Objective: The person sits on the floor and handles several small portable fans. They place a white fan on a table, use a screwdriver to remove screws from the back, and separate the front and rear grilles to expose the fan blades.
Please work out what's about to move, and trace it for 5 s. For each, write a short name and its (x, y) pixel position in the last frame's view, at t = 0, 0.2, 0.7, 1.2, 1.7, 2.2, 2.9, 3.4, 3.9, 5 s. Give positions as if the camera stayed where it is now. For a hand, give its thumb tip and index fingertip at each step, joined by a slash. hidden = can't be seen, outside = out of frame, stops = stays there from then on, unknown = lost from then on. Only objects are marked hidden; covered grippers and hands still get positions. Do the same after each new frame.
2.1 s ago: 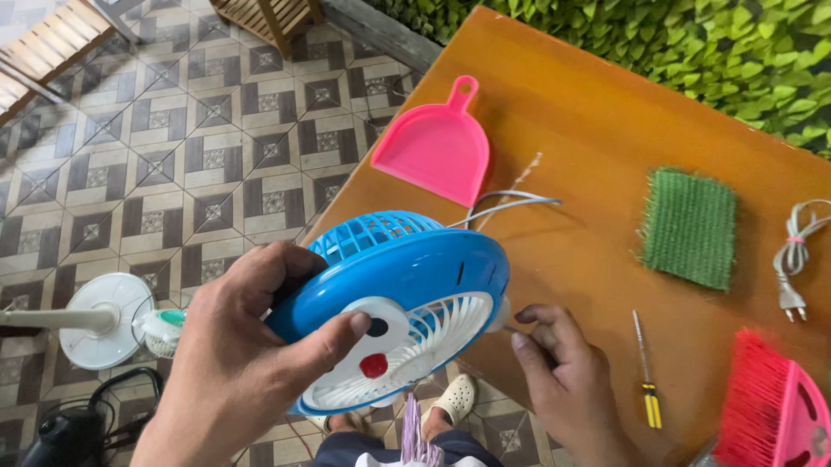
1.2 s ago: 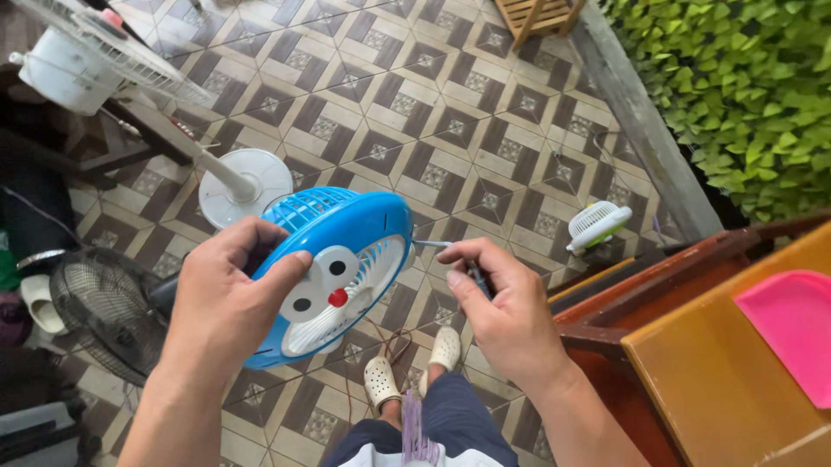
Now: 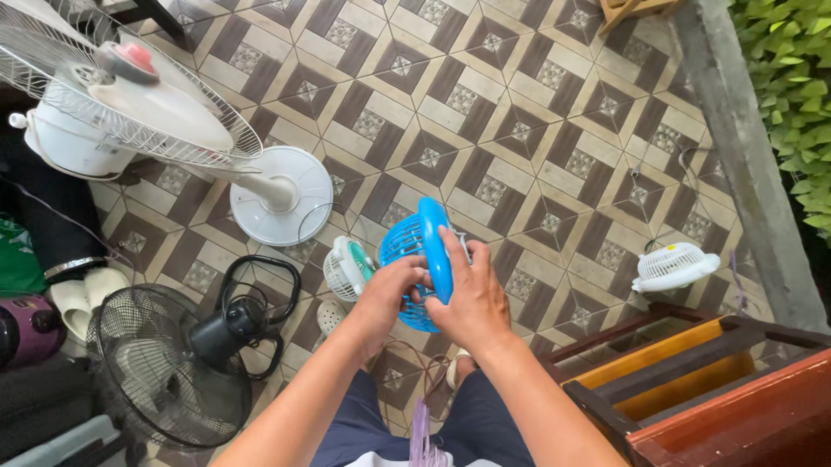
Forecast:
blue cartoon-face fan: (419, 263) (444, 222) (458, 198) (435, 199) (442, 201) (433, 182) (387, 218) (387, 218) (387, 218) hidden
white fan with teal grille: (348, 269) (348, 269) (348, 269) (348, 269) (420, 215) (404, 207) (361, 243) (361, 243) (361, 243) hidden
left hand: (416, 274)/(432, 263) (452, 238)/(461, 228) (445, 209)/(445, 201) (424, 197)/(420, 190) (403, 224)/(392, 210) (388, 211)/(373, 191) (447, 209)/(447, 188) (499, 235)/(509, 218) (544, 250)/(558, 237) (581, 255)/(596, 245)
right hand: (431, 301)/(447, 227) (449, 253)/(477, 192) (464, 213)/(478, 173) (442, 206)/(448, 174) (445, 208)/(453, 180) (436, 193)/(448, 167) (480, 217)/(489, 199) (532, 247)/(545, 236) (568, 270)/(585, 263) (597, 293)/(630, 299)

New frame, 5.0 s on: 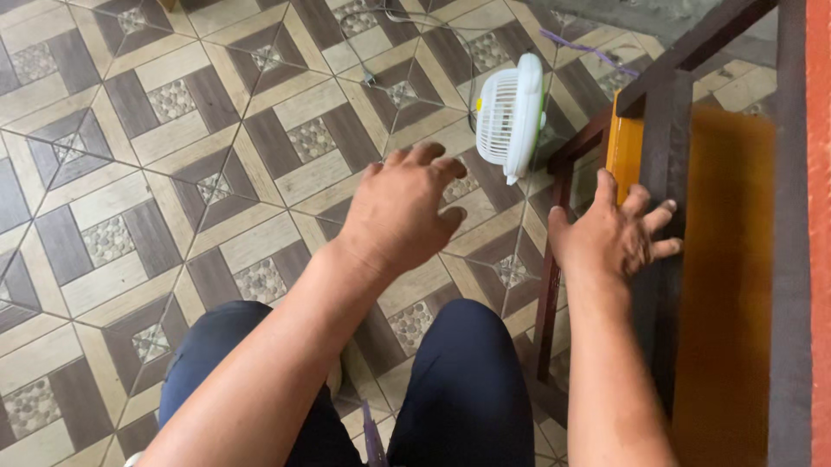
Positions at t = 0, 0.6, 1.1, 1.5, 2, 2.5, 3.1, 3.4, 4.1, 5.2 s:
white and green fan with yellow knob: (510, 118) (552, 79) (567, 77) (572, 88) (560, 94) (537, 102) (521, 144) (511, 191) hidden hidden
left hand: (456, 213)/(460, 163) (494, 159)/(500, 118) (514, 161)/(523, 114) (523, 161)/(531, 120) (521, 147)/(539, 114) (525, 147)/(531, 114) (514, 196)/(521, 158) (479, 225)/(487, 173) outside/(403, 302) outside
right hand: (546, 216)/(601, 172) (541, 168)/(579, 120) (541, 165)/(590, 113) (548, 171)/(590, 120) (553, 179)/(560, 150) (508, 194)/(551, 181) (489, 236)/(509, 179) (462, 263)/(495, 207) unknown

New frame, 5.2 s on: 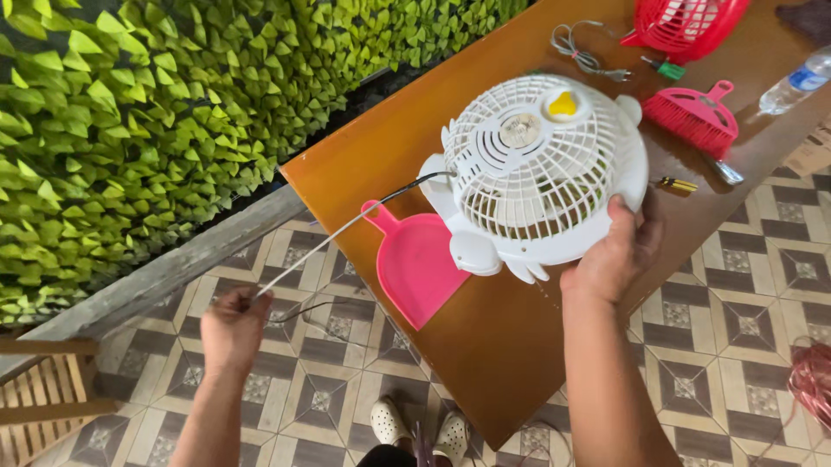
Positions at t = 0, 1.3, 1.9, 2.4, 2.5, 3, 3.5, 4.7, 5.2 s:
white and green fan with yellow knob: (535, 171) (528, 147) (532, 149) (547, 161) (532, 174) (568, 165) (574, 146) (579, 151) (586, 155)
yellow-handled screwdriver: (673, 184) (673, 184) (673, 184) (673, 184) (673, 184) (655, 175) (637, 167) (652, 149) (676, 138)
left hand: (268, 294)/(268, 298) (436, 95)/(437, 67) (531, 182)/(491, 119) (512, 181)/(472, 154) (525, 199)/(477, 175) (562, 193)/(511, 176) (590, 172)/(533, 133) (609, 183)/(561, 133) (617, 181)/(568, 137)
right hand: (615, 203)/(643, 179) (581, 202)/(595, 191) (582, 219)/(580, 218) (605, 163)/(598, 148) (592, 163)/(578, 147) (613, 163)/(601, 151) (649, 183)/(645, 170) (648, 156)/(641, 150) (652, 160)/(620, 151)

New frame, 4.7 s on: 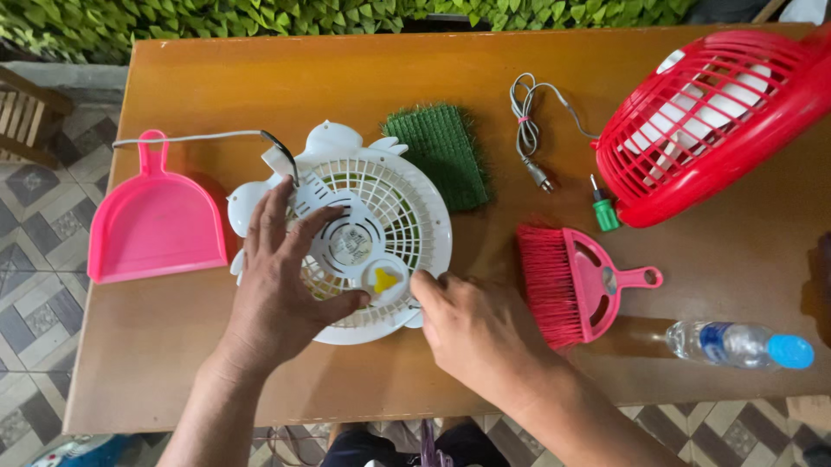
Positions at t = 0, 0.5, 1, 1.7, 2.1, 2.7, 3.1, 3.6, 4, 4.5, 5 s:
white and green fan with yellow knob: (353, 244) (351, 254) (334, 240) (336, 243) (338, 242) (339, 246) (341, 245) (334, 247) stops
yellow-handled screwdriver: (415, 306) (401, 318) (381, 334) (395, 320) (390, 328) (393, 326) (394, 325) (394, 323) (394, 326) (395, 329) (386, 335)
left hand: (365, 303)/(338, 209) (373, 308)/(337, 218) (403, 323)/(426, 267) (412, 325)/(415, 303) (409, 320)/(415, 298) (417, 328)/(418, 304) (416, 319)/(418, 302) (405, 329)/(412, 305) (411, 325)/(412, 304) (410, 334)/(411, 313) (406, 337)/(413, 314)
right hand: (430, 310)/(429, 298) (427, 318)/(391, 280) (386, 324)/(358, 249) (409, 322)/(421, 311) (429, 325)/(399, 301) (424, 326)/(421, 311) (426, 325)/(429, 305) (413, 323)/(425, 298) (415, 313)/(422, 292) (425, 326)/(418, 310) (409, 333)/(405, 313)

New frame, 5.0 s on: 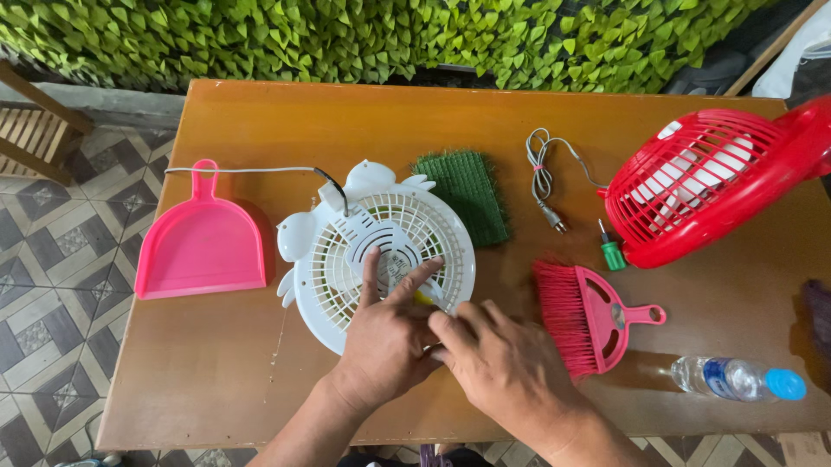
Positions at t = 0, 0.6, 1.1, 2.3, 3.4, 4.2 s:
left hand: (445, 353)/(453, 332) (444, 349)/(448, 328) (453, 351)/(448, 331) (449, 357)/(450, 326) (404, 342)/(434, 267) (412, 334)/(434, 263)
right hand: (451, 348)/(449, 330) (465, 354)/(447, 335) (450, 357)/(461, 343) (458, 357)/(455, 338) (468, 352)/(438, 311) (462, 347)/(442, 314)

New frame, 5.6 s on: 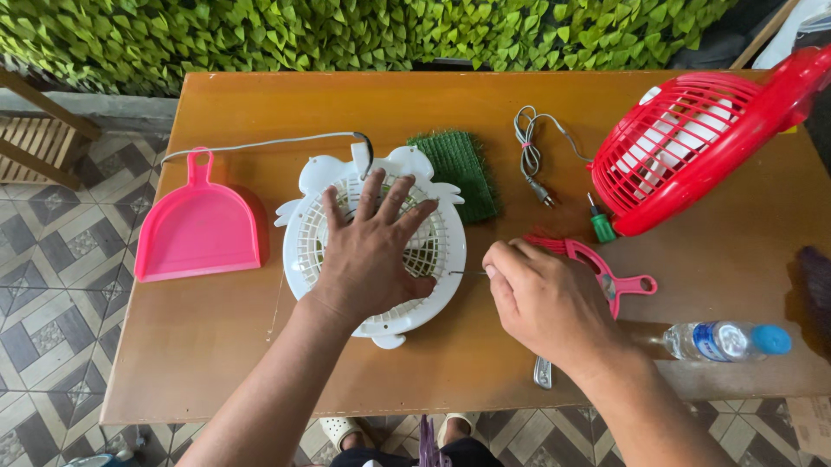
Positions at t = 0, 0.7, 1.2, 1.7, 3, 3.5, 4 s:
white and green fan with yellow knob: (373, 246) (371, 238) (372, 237) (372, 237) (369, 238) (375, 233) (377, 227)
yellow-handled screwdriver: (476, 272) (472, 262) (469, 261) (450, 264) (453, 263) (455, 261) (459, 253)
right hand: (493, 272)/(496, 268) (486, 261)/(490, 255) (482, 262)/(485, 254) (466, 264)/(458, 238) (484, 267)/(419, 211) (479, 268)/(427, 215) (484, 261)/(426, 216)

